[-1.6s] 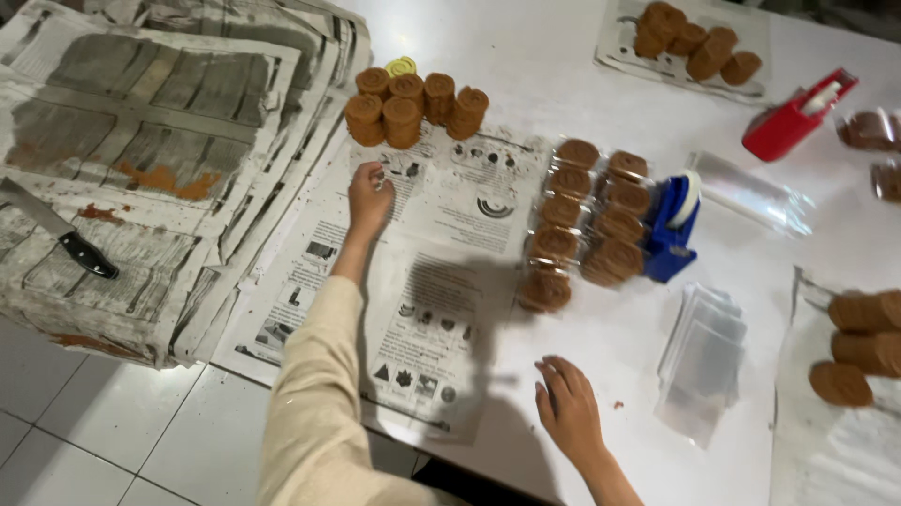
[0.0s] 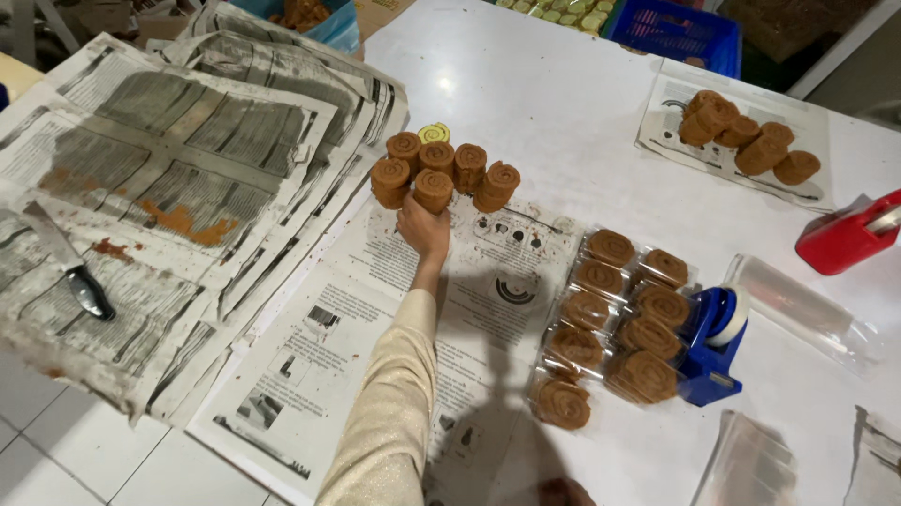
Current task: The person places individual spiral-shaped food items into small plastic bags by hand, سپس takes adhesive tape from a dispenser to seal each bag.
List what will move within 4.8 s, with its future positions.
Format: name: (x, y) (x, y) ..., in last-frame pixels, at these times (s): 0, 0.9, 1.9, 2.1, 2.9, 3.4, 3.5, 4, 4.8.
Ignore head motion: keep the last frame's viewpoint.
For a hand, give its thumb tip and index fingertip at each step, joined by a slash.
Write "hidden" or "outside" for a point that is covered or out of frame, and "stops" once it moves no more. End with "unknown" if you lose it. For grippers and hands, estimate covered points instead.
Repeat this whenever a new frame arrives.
stack of brown spiral cake slices: (432, 191) (435, 224) (456, 409) stops
small clear plastic bag: hidden hidden hidden hidden outside outside outside (519, 504) outside
left hand: (445, 209)/(415, 192) (452, 237)/(425, 218) (471, 445)/(448, 415) (484, 459)/(435, 398) outside/(588, 502) outside outside outside outside
right hand: (543, 493)/(543, 486) (549, 504)/(546, 477) (543, 503)/(544, 480) (657, 505)/(670, 498) outside (601, 504)/(597, 500) (575, 502)/(579, 496) (480, 452)/(465, 395) (512, 494)/(506, 426)

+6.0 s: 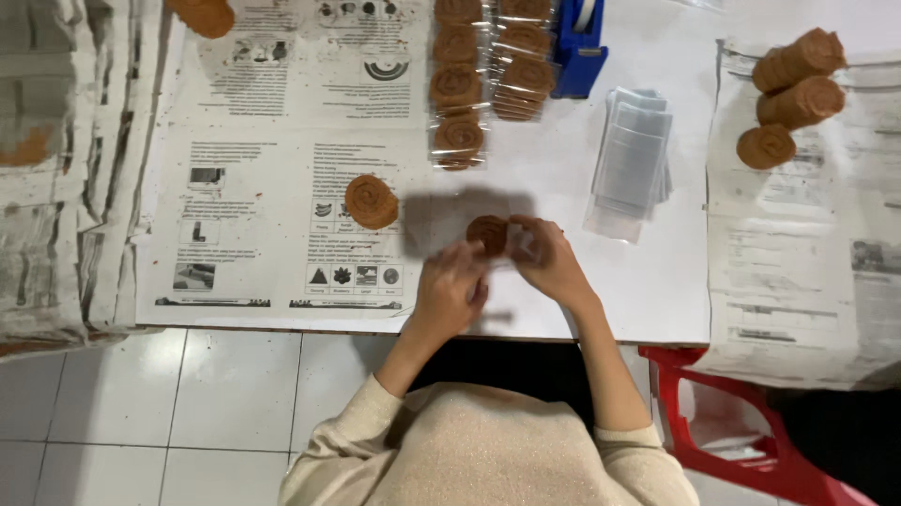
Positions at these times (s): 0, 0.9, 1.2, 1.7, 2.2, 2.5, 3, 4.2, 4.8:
brown spiral cake slice: (487, 235) (500, 239) (500, 240) (498, 242) (494, 246) (493, 241) (497, 242) (494, 244) (514, 210)
small clear plastic bag: (490, 250) (505, 239) (504, 239) (500, 242) (494, 246) (493, 240) (497, 232) (494, 244) (516, 209)
left hand: (488, 274)/(486, 269) (490, 240)/(491, 237) (488, 234)/(488, 232) (488, 230)/(483, 219) (490, 231)/(483, 214) (491, 263)/(498, 242) (502, 267)/(500, 240) (489, 251)/(491, 242) (497, 227)/(507, 217)
right hand: (508, 254)/(511, 216) (525, 247)/(525, 243) (522, 238)/(523, 231) (505, 260)/(500, 246) (499, 265)/(493, 244) (507, 256)/(497, 243) (508, 212)/(504, 190) (504, 256)/(501, 251) (591, 131)/(590, 119)

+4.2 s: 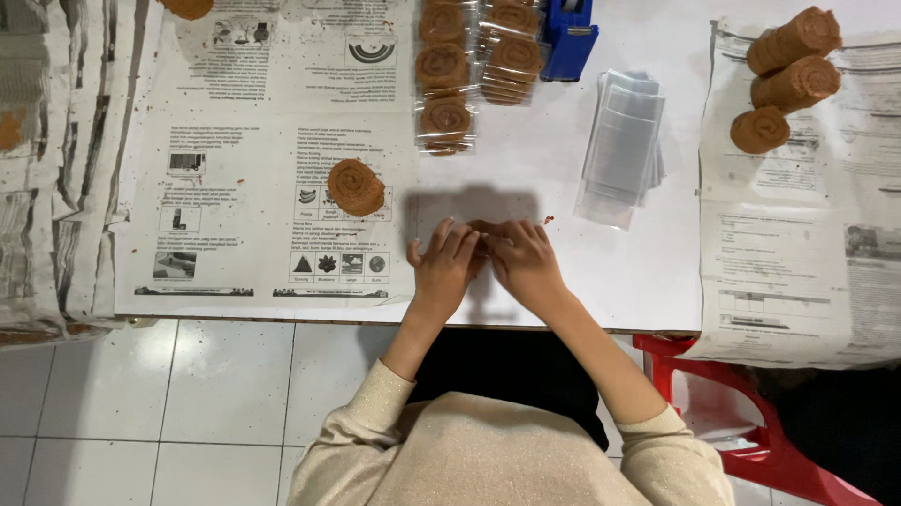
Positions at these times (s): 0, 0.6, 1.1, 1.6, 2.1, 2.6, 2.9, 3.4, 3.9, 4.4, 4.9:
brown spiral cake slice: (480, 236) (500, 202) (505, 203) (505, 203) (503, 200) (499, 203) (500, 200) (496, 203) (503, 132) (501, 124) (501, 124)
small clear plastic bag: (480, 236) (501, 202) (506, 203) (508, 203) (504, 200) (499, 203) (500, 200) (496, 203) (503, 132) (501, 124) (501, 124)
small clear plastic bag: hidden hidden hidden hidden hidden hidden hidden hidden hidden (625, 133) (623, 154)
piece of clear adhesive tape: hidden hidden (570, 23) (576, 40) (566, 85) (502, 208) (500, 205) hidden hidden hidden hidden
left hand: (475, 244)/(477, 234) (484, 219)/(494, 209) (500, 223)/(497, 204) (500, 222)/(497, 205) (498, 225)/(497, 204) (499, 220)/(497, 204) (497, 230)/(501, 213) (491, 231)/(499, 214) (480, 225)/(484, 198) (481, 230)/(483, 205) (481, 226)/(483, 208)
right hand: (491, 248)/(488, 243) (578, 120)/(576, 108) (574, 21)/(579, 25) (577, 42)/(583, 45) (566, 89)/(576, 94) (508, 204)/(508, 206) (507, 203)/(508, 204) (505, 199)/(518, 187) (508, 130)/(518, 119) (605, 140)/(628, 134) (647, 160)/(653, 163)

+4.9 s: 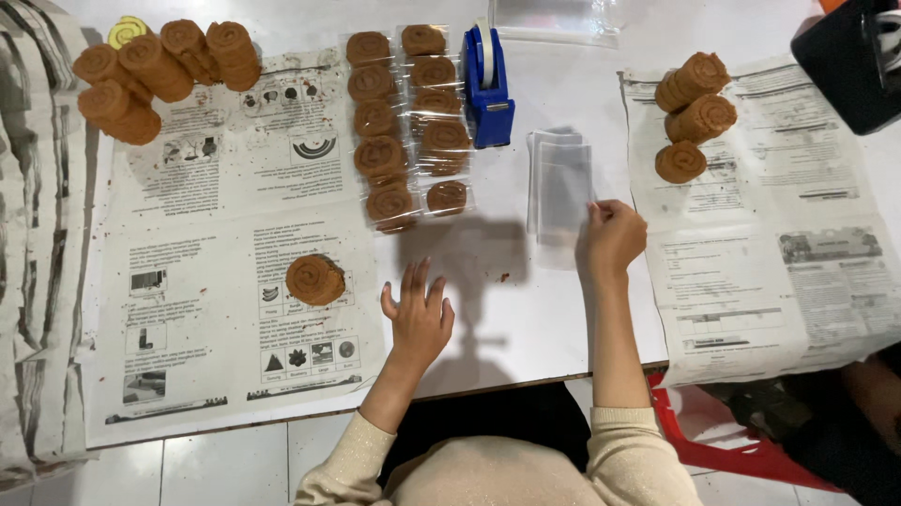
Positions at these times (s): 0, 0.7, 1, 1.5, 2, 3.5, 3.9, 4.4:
brown spiral cake slice: hidden hidden hidden (305, 282) (309, 285) (441, 284) (435, 284) (432, 283)
small clear plastic bag: (566, 205) (426, 288) (413, 296) (405, 306) (409, 313) (444, 286) (435, 285) (431, 282)
left hand: (445, 298)/(443, 281) (442, 352)/(443, 331) (430, 342)/(431, 337) (431, 336)/(429, 333) (434, 344)/(432, 339) (432, 286)/(428, 286) (432, 280)/(427, 276) (434, 304)/(436, 287)
right hand: (589, 208)/(594, 210) (449, 278)/(451, 271) (438, 266)/(450, 252) (332, 298)/(283, 269) (326, 305)/(288, 269) (465, 281)/(463, 274) (443, 303)/(441, 297) (448, 301)/(440, 293)

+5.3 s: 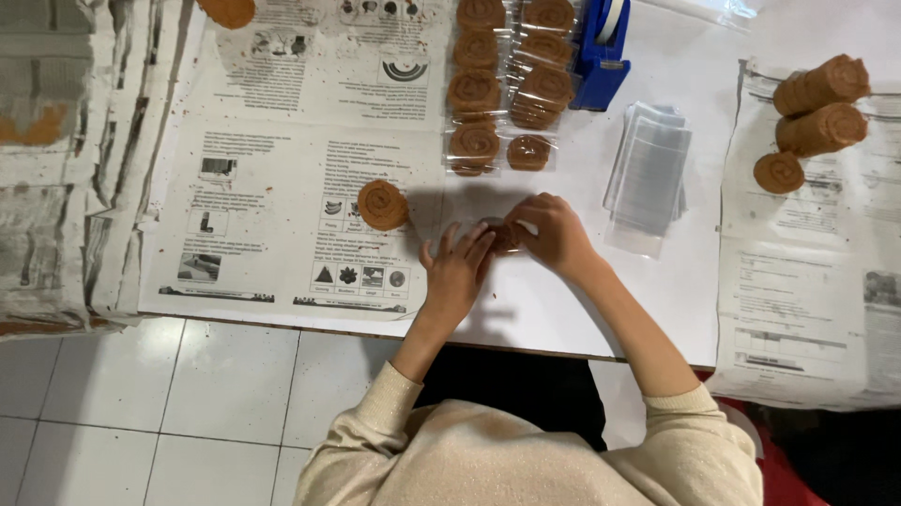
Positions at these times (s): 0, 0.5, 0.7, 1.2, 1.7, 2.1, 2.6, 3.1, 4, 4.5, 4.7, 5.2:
brown spiral cake slice: (503, 238) (494, 236) (498, 236) (509, 232) (514, 229) (515, 228) (513, 229) (510, 231) (503, 233) (504, 234) (501, 231) (541, 194)
small clear plastic bag: (503, 235) (494, 236) (498, 236) (510, 232) (515, 229) (516, 228) (514, 229) (512, 231) (503, 233) (504, 234) (501, 231) (541, 194)
piece of clear adhesive tape: hidden hidden hidden hidden (604, 53) (602, 75) (605, 73) (553, 176) (506, 235) hidden hidden hidden
left hand: (488, 253)/(492, 235) (489, 253)/(484, 240) (486, 255)/(490, 248) (493, 247)/(497, 242) (497, 245)/(499, 245) (497, 246)/(499, 243) (496, 246)/(497, 244) (496, 246)/(500, 243) (488, 257)/(503, 252) (487, 258)/(505, 252) (489, 260)/(499, 254) (477, 258)/(486, 242)
right hand: (509, 228)/(508, 226) (509, 248)/(507, 247) (506, 262)/(509, 250) (622, 66)/(623, 59) (606, 54)/(614, 56) (604, 84)/(607, 87) (608, 81)/(611, 88) (552, 181)/(554, 184) (511, 233)/(513, 236) (517, 229)/(529, 200) (513, 265)/(499, 235) (542, 212)/(532, 188)

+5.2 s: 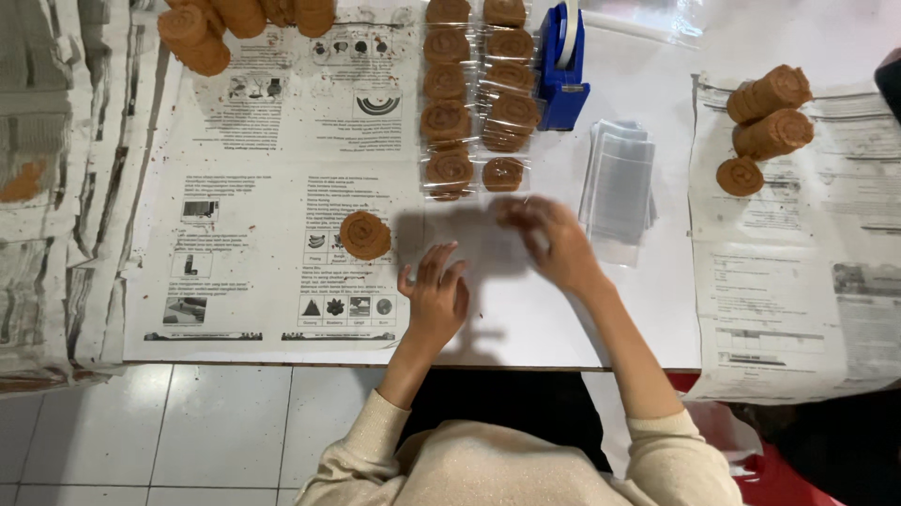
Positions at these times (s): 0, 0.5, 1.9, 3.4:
brown spiral cake slice: (515, 215) (499, 169) stops
small clear plastic bag: (515, 215) (499, 169) stops
small clear plastic bag: hidden (620, 199) (454, 270) (454, 288)
left hand: (460, 280)/(468, 264) (462, 278)/(466, 272) (469, 328)/(463, 309) (465, 330)/(465, 316)
right hand: (519, 231)/(508, 209) (513, 196)/(501, 166) (473, 257)/(473, 252) (466, 284)/(448, 246)

